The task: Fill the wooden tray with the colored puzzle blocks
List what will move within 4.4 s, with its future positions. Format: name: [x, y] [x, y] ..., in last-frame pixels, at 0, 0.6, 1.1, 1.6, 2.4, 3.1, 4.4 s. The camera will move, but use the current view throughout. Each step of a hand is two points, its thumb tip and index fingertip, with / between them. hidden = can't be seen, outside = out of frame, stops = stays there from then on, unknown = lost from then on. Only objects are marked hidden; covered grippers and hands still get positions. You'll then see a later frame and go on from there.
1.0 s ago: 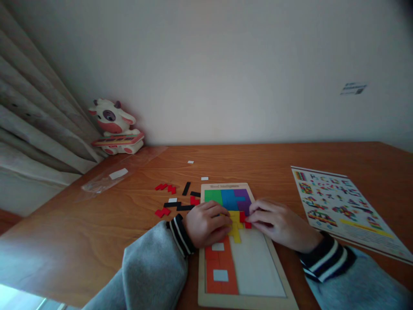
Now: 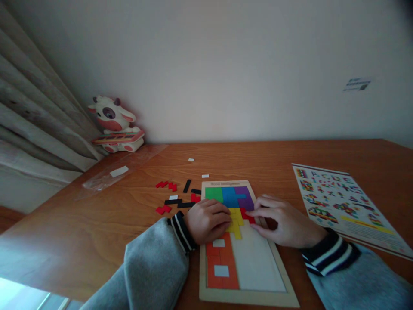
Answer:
red zigzag puzzle block: [196, 198] [196, 198] [196, 197] [196, 197] [236, 224] [242, 222] [246, 225]
left hand: [229, 223]/[232, 222] [229, 221]/[233, 220] [198, 199]/[200, 198] [195, 197]/[198, 194] [233, 231]/[236, 227] [236, 232]/[239, 221] [241, 253]/[249, 237]
right hand: [253, 223]/[247, 218] [254, 208]/[247, 201] [255, 206]/[249, 200] [255, 205]/[249, 198] [246, 225]/[240, 215] [246, 215]/[243, 213] [255, 200]/[250, 198]

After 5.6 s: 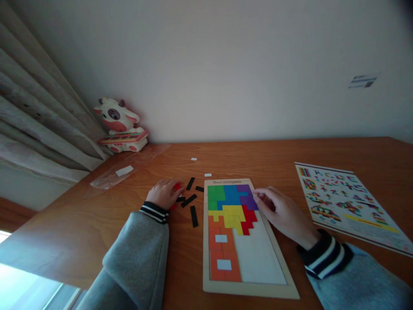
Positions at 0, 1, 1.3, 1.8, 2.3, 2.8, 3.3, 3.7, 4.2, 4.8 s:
red zigzag puzzle block: [177, 187] [223, 195] [248, 200] [254, 214] [256, 227] stops
left hand: [181, 187]/[179, 183] [194, 190]/[200, 188] [240, 206]/[244, 206] [255, 230]/[257, 222] [258, 240]/[254, 227] [257, 245]/[254, 236] [255, 236]/[251, 232] [248, 222]/[250, 215] [244, 219]/[246, 207] [199, 193]/[200, 187]
right hand: [256, 199]/[253, 196] [257, 198]/[253, 194] [253, 203]/[247, 203] [259, 216]/[256, 216] [258, 223]/[256, 223] [257, 226]/[255, 217] [257, 224]/[260, 219] [256, 215]/[256, 216] [254, 214]/[254, 214] [260, 199]/[256, 198]

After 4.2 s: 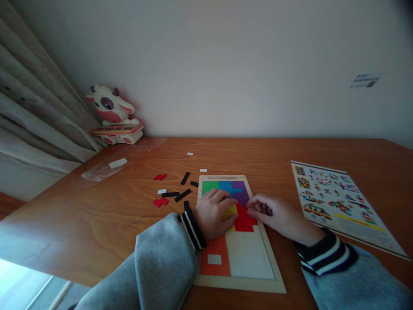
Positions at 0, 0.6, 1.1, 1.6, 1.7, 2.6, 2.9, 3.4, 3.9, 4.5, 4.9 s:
red zigzag puzzle block: [161, 202] hidden hidden hidden hidden [241, 200] [251, 194] [252, 207] [248, 228] [247, 221] [249, 217]
left hand: [237, 215]/[239, 204] [193, 188]/[195, 182] [163, 201]/[166, 190] [167, 202]/[174, 196] [172, 201]/[180, 196] [231, 207]/[237, 198] [223, 198]/[226, 186] [216, 188]/[220, 187] stops
right hand: [247, 211]/[248, 210] [254, 196]/[251, 194] [254, 197]/[251, 194] [253, 197]/[249, 195] [253, 197]/[250, 195] [249, 204]/[243, 198] [253, 199]/[251, 194] [256, 210]/[247, 207] [247, 233]/[242, 225] [245, 230]/[247, 217] [248, 226]/[254, 213]

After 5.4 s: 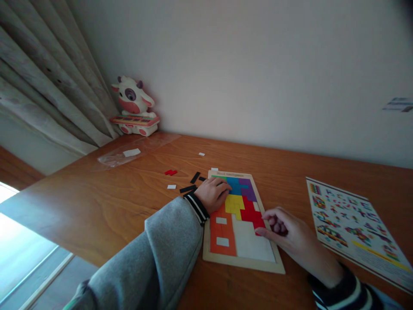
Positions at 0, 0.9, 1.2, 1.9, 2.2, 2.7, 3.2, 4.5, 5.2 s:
red zigzag puzzle block: [171, 172] [183, 175] [196, 184] [255, 225] [260, 228] [268, 218] [265, 213] [273, 214] [240, 227]
left hand: [229, 191]/[232, 190] [181, 173]/[181, 172] [190, 173]/[190, 173] [242, 226]/[246, 223] [247, 240]/[257, 229] [230, 208]/[237, 207] [227, 207]/[234, 206] [229, 210]/[236, 209] [229, 210]/[236, 209]
right hand: [259, 228]/[264, 223] [268, 215]/[265, 213] [268, 215]/[265, 213] [259, 233]/[255, 223] [258, 233]/[256, 231] [272, 216]/[266, 209] [266, 219]/[263, 209] [272, 219]/[273, 218] [252, 235]/[240, 231]

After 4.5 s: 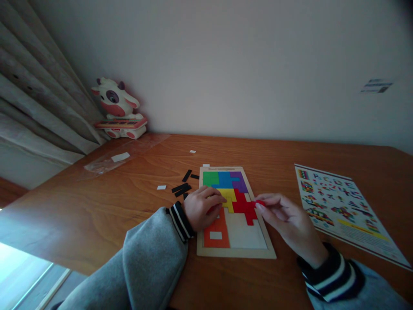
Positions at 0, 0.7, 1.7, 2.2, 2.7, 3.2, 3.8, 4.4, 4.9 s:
red zigzag puzzle block: [261, 203] [231, 220] [228, 216] stops
left hand: [220, 204]/[227, 203] [220, 205]/[227, 203] [231, 230]/[231, 199] [223, 227]/[232, 202] [203, 192]/[208, 181] [183, 193]/[186, 191] [177, 190]/[182, 184] stops
right hand: [260, 208]/[262, 207] [243, 226]/[232, 224] [248, 212]/[239, 205] [250, 212]/[243, 205] [256, 204]/[251, 200] [259, 201]/[254, 197] stops

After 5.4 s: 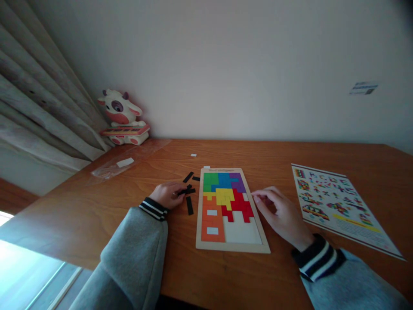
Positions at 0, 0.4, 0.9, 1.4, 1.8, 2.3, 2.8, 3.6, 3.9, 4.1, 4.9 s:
black straight puzzle bar: [184, 190] [183, 192] [186, 188] [231, 223] [233, 222] [236, 224] [260, 204] [256, 232] stops
black straight puzzle bar: [188, 191] [187, 191] [190, 188] [234, 224] [238, 234] [240, 235] [238, 237] [239, 238] [238, 239] stops
left hand: [182, 194]/[188, 189] [185, 195]/[187, 186] [187, 190]/[190, 186] [231, 228]/[235, 221] [230, 226]/[235, 221] [234, 236]/[236, 223] [234, 244]/[236, 236] [234, 244]/[235, 239] [234, 247]/[234, 241] [229, 239]/[231, 232] [193, 199]/[196, 194]
right hand: [257, 199]/[253, 197] [257, 199]/[253, 197] [256, 199]/[253, 198] [242, 226]/[239, 219] [243, 234]/[242, 234] [243, 228]/[238, 224] [263, 202]/[256, 201] [252, 223]/[248, 212] [252, 225]/[248, 210] [253, 212]/[249, 208] [253, 193]/[251, 193]

